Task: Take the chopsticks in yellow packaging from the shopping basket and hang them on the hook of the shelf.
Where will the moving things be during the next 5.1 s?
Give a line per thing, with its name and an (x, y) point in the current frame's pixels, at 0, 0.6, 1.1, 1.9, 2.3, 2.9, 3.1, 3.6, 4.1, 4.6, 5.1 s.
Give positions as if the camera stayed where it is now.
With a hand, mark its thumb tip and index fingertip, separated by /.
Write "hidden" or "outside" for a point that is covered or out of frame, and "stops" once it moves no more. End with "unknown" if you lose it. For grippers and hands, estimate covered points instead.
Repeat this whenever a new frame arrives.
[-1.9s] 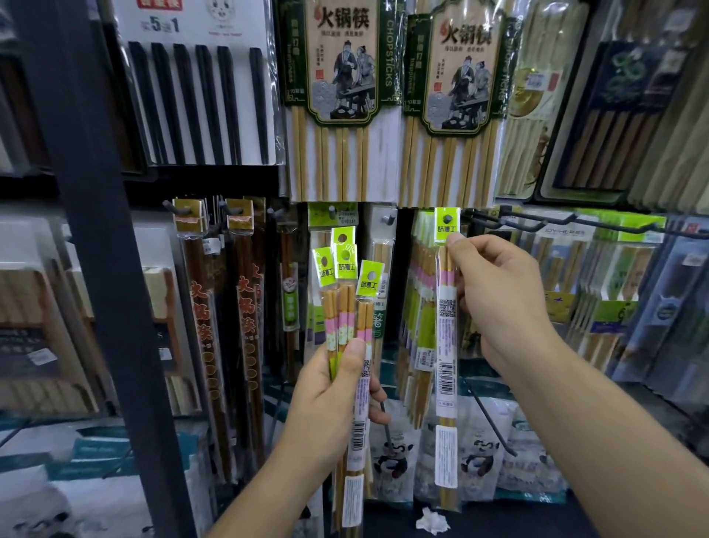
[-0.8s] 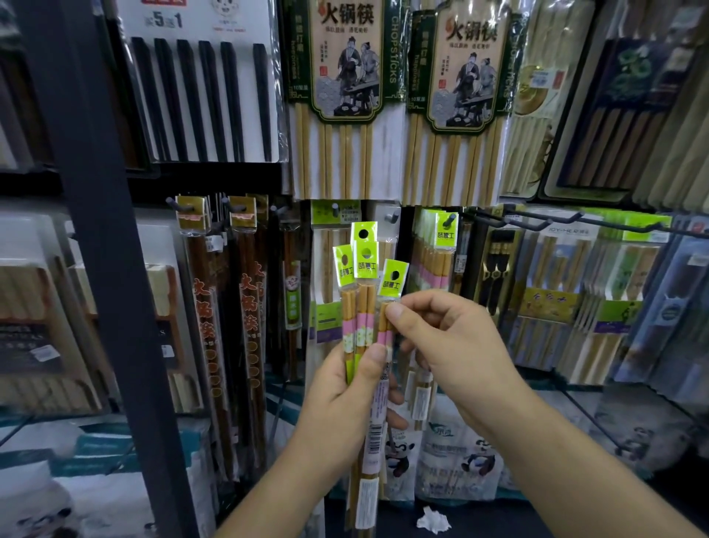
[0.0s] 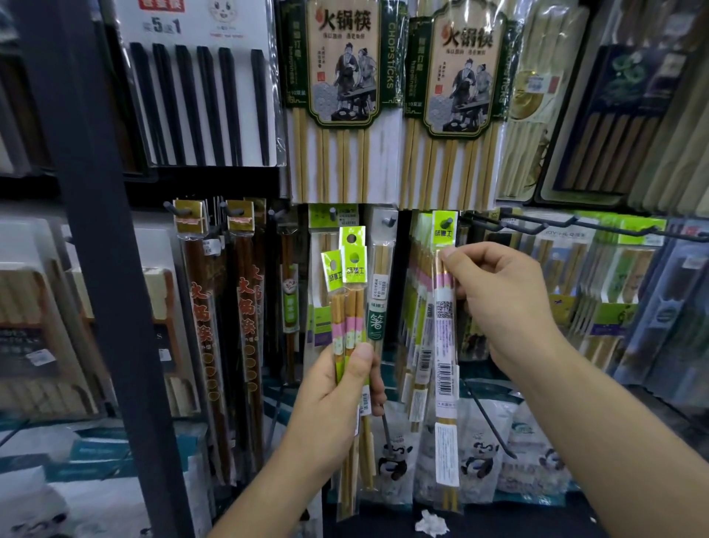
chopstick pack with lime-green tag: (445, 361) (431, 328) (431, 328) hidden hidden hidden hidden hidden hidden hidden hidden
chopstick pack with lime-green tag: (352, 377) (363, 375) (366, 375) (431, 354) (430, 351) (442, 321) (433, 325) (433, 325) hidden hidden hidden
chopstick pack with lime-green tag: (359, 361) (370, 367) (368, 358) (362, 365) (364, 366) (366, 371) (373, 373) (390, 379) (442, 360) (430, 329) hidden
chopstick pack with lime-green tag: (340, 379) (348, 383) (345, 381) (339, 376) (340, 377) (342, 379) (349, 379) (363, 382) (349, 380) (374, 381) (434, 350)
left hand: (368, 348)/(379, 366) (379, 346)/(394, 351) (400, 370)/(388, 354) (362, 352)/(379, 354) (364, 352)/(380, 354) (369, 354)/(383, 350) (378, 357)/(387, 346) (393, 360)/(402, 344) (372, 349)/(393, 353) (381, 342)/(388, 362) (436, 309)/(445, 320)
right hand: (445, 246)/(442, 260) (419, 288)/(421, 297) (379, 305)/(381, 311) (445, 238)/(437, 258) (444, 239)/(435, 263) (438, 268)/(451, 283) (437, 280)/(448, 281) (410, 275)/(403, 289) (456, 232)/(445, 259) (456, 250)/(453, 267) (454, 234)/(444, 252)

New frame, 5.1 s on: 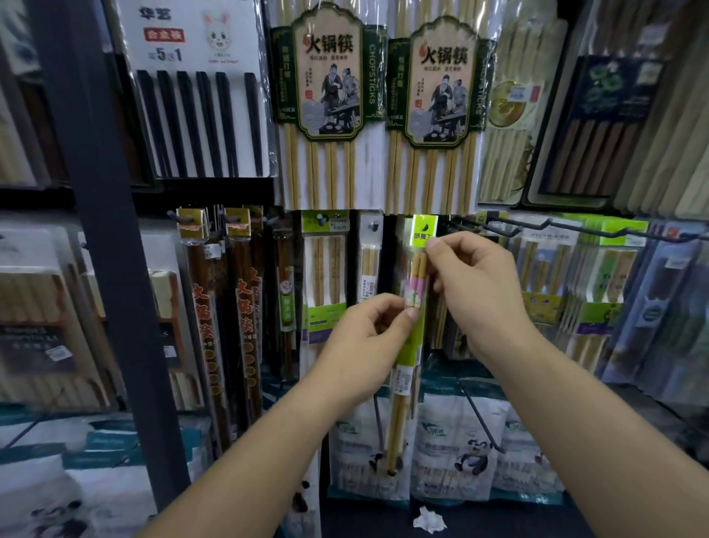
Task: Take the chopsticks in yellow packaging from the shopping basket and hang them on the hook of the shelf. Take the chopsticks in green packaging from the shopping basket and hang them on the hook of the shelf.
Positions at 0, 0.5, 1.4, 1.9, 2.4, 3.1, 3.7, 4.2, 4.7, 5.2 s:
chopstick pack with lime-green tag: (409, 344) (418, 342) (413, 318) (404, 302) (404, 303) hidden hidden hidden hidden hidden
left hand: (416, 307)/(423, 317) (425, 312)/(424, 310) (422, 268)/(393, 262) (410, 266)/(388, 265) (402, 448)/(405, 438) outside outside outside outside outside
right hand: (432, 238)/(421, 254) (434, 231)/(429, 258) (425, 306)/(425, 278) (407, 290)/(402, 272) (430, 433)/(425, 434) outside outside outside outside outside

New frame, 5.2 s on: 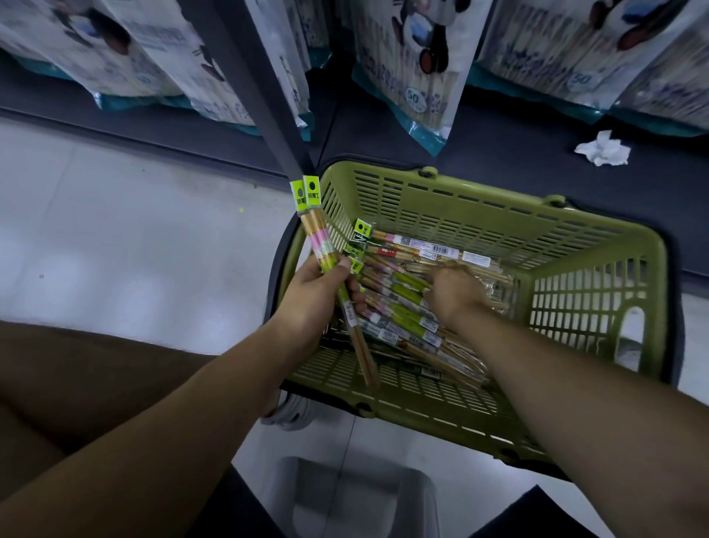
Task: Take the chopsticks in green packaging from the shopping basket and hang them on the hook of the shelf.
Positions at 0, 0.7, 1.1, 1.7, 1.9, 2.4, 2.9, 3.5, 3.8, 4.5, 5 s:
bunch of chopstick packs with lime-green tags: (337, 283) (342, 290) (339, 286) (337, 285) (329, 287) (327, 288) (333, 292) (309, 291) (306, 290) stops
left hand: (347, 261)/(349, 269) (356, 262)/(363, 264) (349, 260)/(352, 270) (349, 260)/(352, 270) (345, 262)/(349, 275) (340, 264)/(342, 272) (352, 256)/(367, 261) (326, 257)/(320, 263) (322, 259)/(320, 268) stops
right hand: (433, 291)/(432, 280) (352, 303)/(357, 314) (443, 265)/(433, 252) (420, 293)/(424, 291) (408, 309)/(415, 296) (412, 300)/(422, 299) (350, 296)/(361, 304) (413, 309)/(415, 300) (394, 318)/(403, 313) (387, 332)/(393, 312) (406, 315)/(404, 305)

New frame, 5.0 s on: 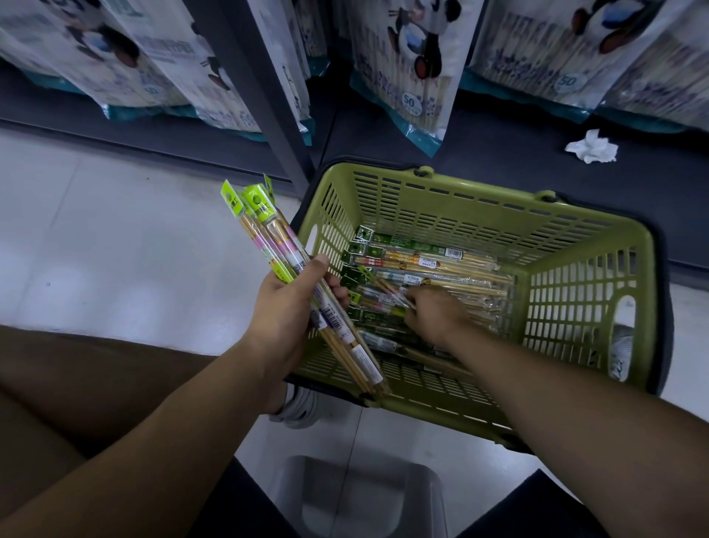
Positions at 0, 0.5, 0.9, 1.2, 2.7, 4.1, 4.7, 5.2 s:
bunch of chopstick packs with lime-green tags: (307, 288) (308, 287) (311, 285) (322, 276) hidden hidden hidden hidden
chopstick pack with lime-green tag: hidden hidden (406, 311) (395, 268) hidden hidden hidden hidden
left hand: (323, 258)/(322, 268) (326, 258)/(324, 269) (328, 257)/(325, 268) (352, 247)/(350, 258) unknown
right hand: (408, 312)/(406, 303) (399, 320)/(417, 324) (405, 304)/(409, 300) (390, 264)/(404, 271) unknown

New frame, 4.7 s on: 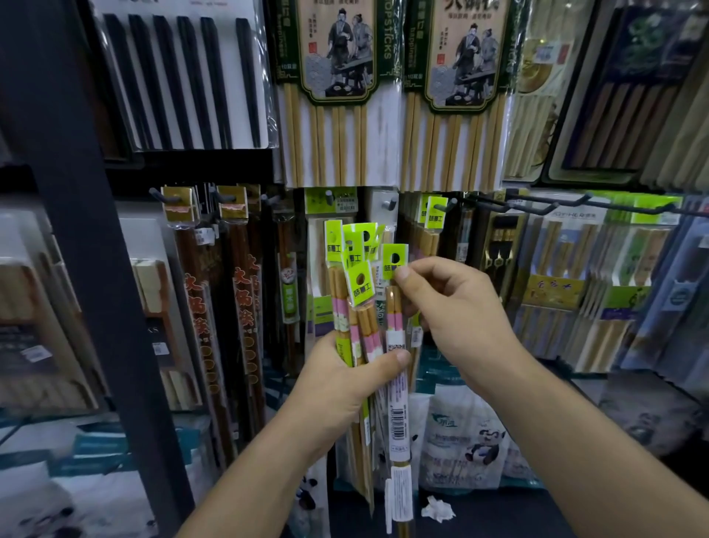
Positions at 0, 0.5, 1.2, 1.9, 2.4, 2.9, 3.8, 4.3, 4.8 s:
chopstick pack with lime-green tag: (398, 388) (439, 311) (419, 294) (419, 294) hidden hidden hidden hidden hidden
chopstick pack with lime-green tag: (379, 394) (371, 383) (374, 391) (450, 324) (444, 330) (424, 302) hidden hidden hidden
chopstick pack with lime-green tag: hidden hidden hidden hidden (368, 363) (378, 368) (441, 335) (428, 305) (428, 305)
chopstick pack with lime-green tag: hidden hidden hidden hidden hidden (364, 363) (365, 361) (376, 365) (403, 347)
left hand: (408, 357)/(399, 337) (392, 346)/(380, 337) (401, 343)/(381, 326) (375, 319)/(371, 341) (383, 334)/(372, 329) (403, 339)/(386, 327) (385, 340)/(369, 331) (399, 347)/(374, 339) (398, 336)/(376, 345)
right hand: (397, 268)/(390, 281) (460, 205)/(443, 220) (438, 247)/(432, 256) (452, 204)/(439, 219) (451, 216)/(445, 238) (391, 257)/(385, 266) (455, 209)/(450, 239) (413, 253)/(405, 264) (414, 246)/(402, 266)

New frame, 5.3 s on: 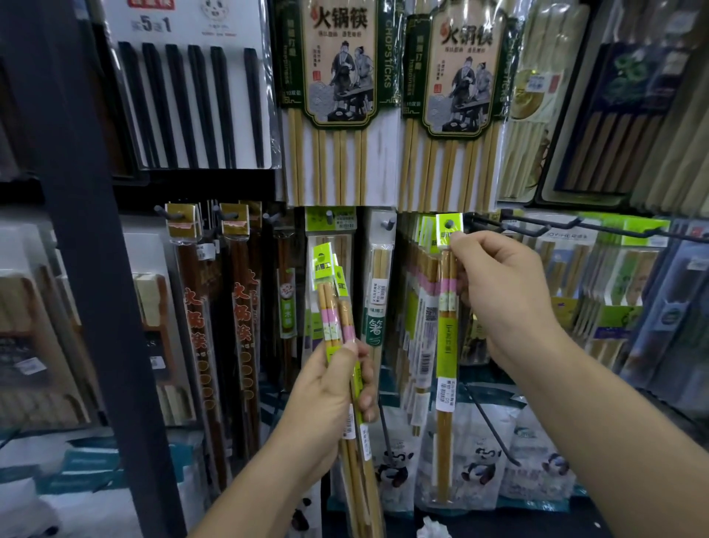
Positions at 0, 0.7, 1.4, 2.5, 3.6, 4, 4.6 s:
chopstick pack with lime-green tag: (446, 355) (429, 319) hidden hidden hidden hidden hidden
chopstick pack with lime-green tag: hidden (361, 400) (440, 357) (421, 329) hidden hidden hidden
chopstick pack with lime-green tag: hidden hidden (350, 377) (381, 368) (434, 333) hidden hidden
chopstick pack with lime-green tag: hidden hidden hidden (363, 388) (376, 382) (425, 353) (438, 354)
left hand: (354, 337)/(366, 354) (386, 348)/(366, 345) (370, 345)/(388, 332) (383, 349)/(385, 340) (388, 352)/(388, 338) (362, 341)/(381, 347) (351, 332)/(371, 346)
right hand: (457, 234)/(442, 260) (418, 268)/(422, 283) (458, 230)/(444, 259) (405, 280)/(396, 292) (403, 280)/(398, 290) (450, 246)/(432, 271) (447, 243)/(442, 276)

